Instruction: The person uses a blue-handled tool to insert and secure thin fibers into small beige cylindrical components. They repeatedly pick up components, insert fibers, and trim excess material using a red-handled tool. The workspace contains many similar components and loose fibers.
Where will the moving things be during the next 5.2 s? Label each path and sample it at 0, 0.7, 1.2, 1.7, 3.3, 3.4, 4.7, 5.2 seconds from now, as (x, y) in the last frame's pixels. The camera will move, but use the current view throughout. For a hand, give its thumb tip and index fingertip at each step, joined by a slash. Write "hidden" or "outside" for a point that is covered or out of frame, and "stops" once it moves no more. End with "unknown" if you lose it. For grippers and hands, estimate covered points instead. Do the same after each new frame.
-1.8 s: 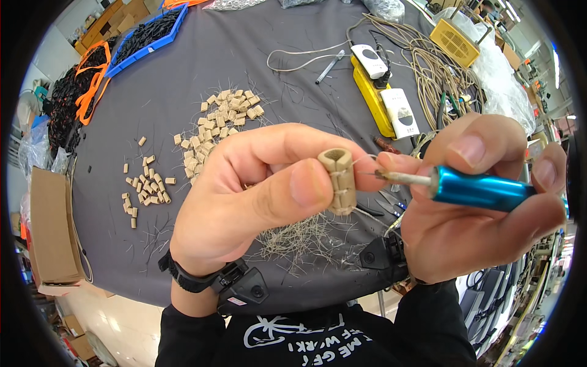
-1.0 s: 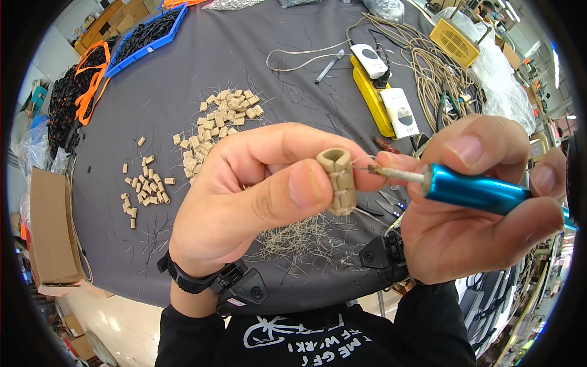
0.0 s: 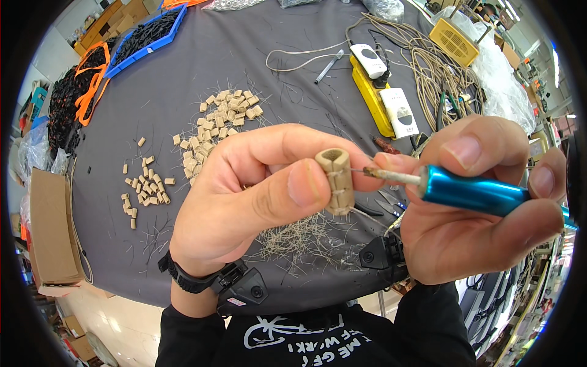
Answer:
small beige stitched cylinder: (337, 182) (332, 170) (332, 169) (331, 167) (271, 105) (279, 105) (357, 119) (349, 121)
blue-handled heating pen: (473, 191) (495, 196) (475, 198) hidden (483, 160) (485, 169) (421, 241) (426, 236)
left hand: (307, 153)/(335, 161) (296, 145)/(334, 159) (301, 135)/(337, 152) (292, 128)/(337, 151) (224, 83)/(304, 92) (227, 82)/(308, 90) (247, 130)/(324, 101) (245, 135)/(318, 99)

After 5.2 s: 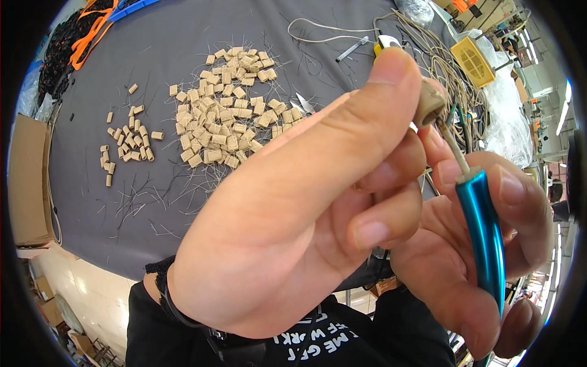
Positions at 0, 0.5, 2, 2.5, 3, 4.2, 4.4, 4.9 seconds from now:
small beige stitched cylinder: (428, 104) (426, 104) (409, 128) (406, 142) hidden (46, 206) (98, 228) (248, 258)
blue-handled heating pen: (484, 237) (482, 234) (517, 261) (501, 274) (450, 87) (325, 132) (303, 129) (303, 129)
left hand: (299, 84)/(392, 70) (302, 89)/(396, 75) (377, 124)/(406, 95) (378, 121)/(406, 100) unknown
right hand: (492, 358)/(543, 207) (491, 355)/(528, 203) unknown

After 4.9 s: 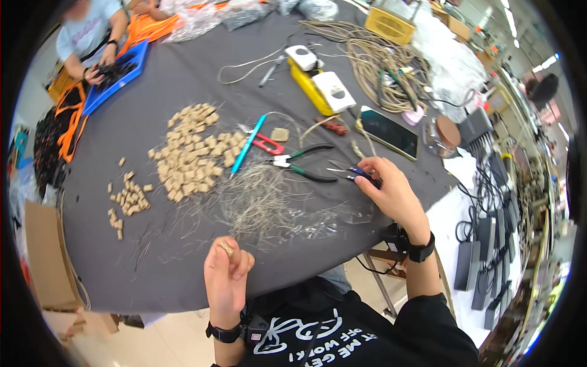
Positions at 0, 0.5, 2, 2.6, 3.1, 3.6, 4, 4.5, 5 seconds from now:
small beige stitched cylinder: (226, 249) (246, 254) (246, 258) (260, 276) (265, 282) (262, 277) (262, 280) stops
red wooden-handled awl: (332, 126) (329, 123) (276, 235) (292, 259) (293, 268) (285, 267) (286, 267) (286, 267) (290, 272)
left hand: (216, 245)/(234, 249) (243, 254)/(253, 251) (228, 262)/(259, 255) (243, 279)/(272, 266) (249, 282)/(267, 280) (249, 278)/(265, 278) (248, 279)/(264, 280) (248, 279)/(265, 279) (244, 284)/(267, 279)
right hand: (366, 179)/(369, 166) (338, 132)/(348, 130) (332, 264)/(308, 222) (350, 271)/(320, 245) (344, 292)/(327, 251) (330, 295)/(320, 253) (327, 293)/(324, 253) (327, 294)/(321, 257) (327, 295)/(324, 261)

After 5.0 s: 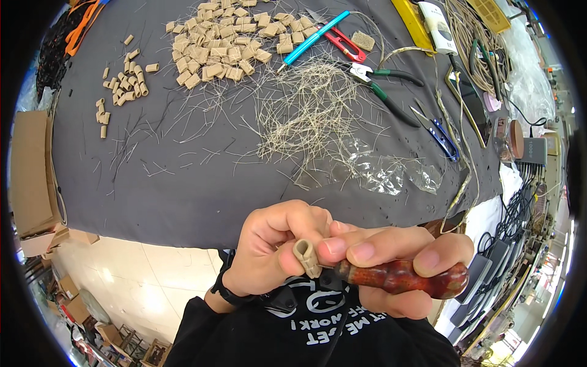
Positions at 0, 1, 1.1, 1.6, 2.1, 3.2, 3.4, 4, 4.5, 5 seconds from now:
small beige stitched cylinder: (307, 258) (302, 267) (302, 264) (303, 263) (313, 274) (317, 269) (312, 268) (314, 262) (296, 242) (298, 242)
red wooden-handled awl: (402, 277) (371, 324) (364, 324) (347, 326) (362, 329) (353, 361) (358, 338) (377, 319) (397, 341) (392, 345)
left hand: (284, 264)/(315, 251) (271, 264)/(318, 270) (277, 263)/(316, 270) (281, 268)/(319, 263) (292, 285)/(331, 267) (298, 276)/(334, 259) (306, 272)/(326, 261) (298, 270)/(334, 249) (302, 258)/(306, 220) (316, 250)/(308, 220)
right hand: (415, 307)/(431, 255) (381, 358)/(426, 298) (384, 356)/(427, 296) (377, 351)/(417, 295) (399, 358)/(431, 299) (421, 322)/(435, 264) (427, 323)/(437, 263) (437, 313)/(443, 255) (347, 348)/(355, 317) (337, 342)/(341, 314)

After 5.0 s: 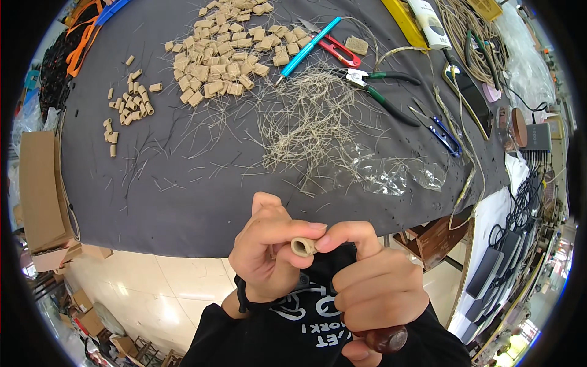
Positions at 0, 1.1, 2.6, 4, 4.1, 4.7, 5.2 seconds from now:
small beige stitched cylinder: (304, 247) (299, 263) (79, 155) (151, 236) (170, 217) (233, 209) (233, 205)
blue-handled heating pen: (310, 48) (310, 48) (310, 48) (310, 48) (310, 48) (313, 48) (363, 22)
red wooden-handled awl: (382, 338) (383, 352) (408, 88) stops
left hand: (320, 253)/(312, 225) (310, 273)/(314, 242) (63, 173)/(97, 170) (123, 219)/(179, 232) (135, 212)/(189, 219) (216, 204)/(246, 215) (214, 197)/(245, 210)
right hand: (343, 339)/(347, 313) (338, 364)/(346, 336) (369, 269)/(373, 269) (432, 298)/(422, 284) (461, 298)/(449, 279) (326, 33)/(339, 49) outside/(369, 14)

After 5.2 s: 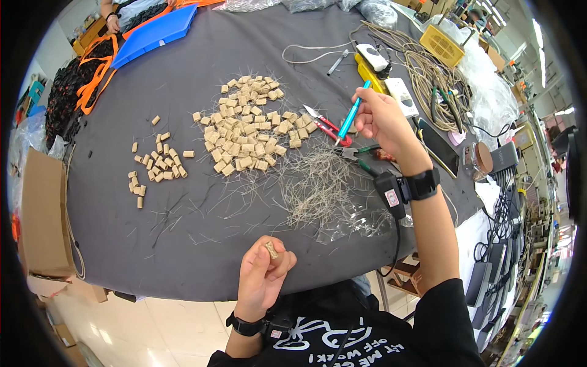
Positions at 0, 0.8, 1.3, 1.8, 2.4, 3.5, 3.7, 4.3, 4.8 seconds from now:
small beige stitched cylinder: (271, 250) (287, 232) (292, 233) (305, 230) (319, 239) (326, 237) stops
blue-handled heating pen: (353, 112) (396, 120) (397, 118) (406, 172) (374, 206) (373, 213) stops
left hand: (258, 245)/(279, 255) (272, 225)/(293, 235) (279, 226)/(299, 236) (289, 223)/(318, 231) (300, 232)/(336, 243) (310, 230)/(330, 242) (314, 233)/(330, 239) (318, 234)/(329, 238) (311, 226)/(337, 241)
right hand: (360, 90)/(356, 103) (402, 109)/(400, 100) (401, 106)/(392, 107) (437, 156)/(414, 139) (432, 196)/(408, 176) (427, 206)/(401, 183) (427, 211)/(401, 184) (425, 206)/(400, 182) (427, 202)/(401, 180)

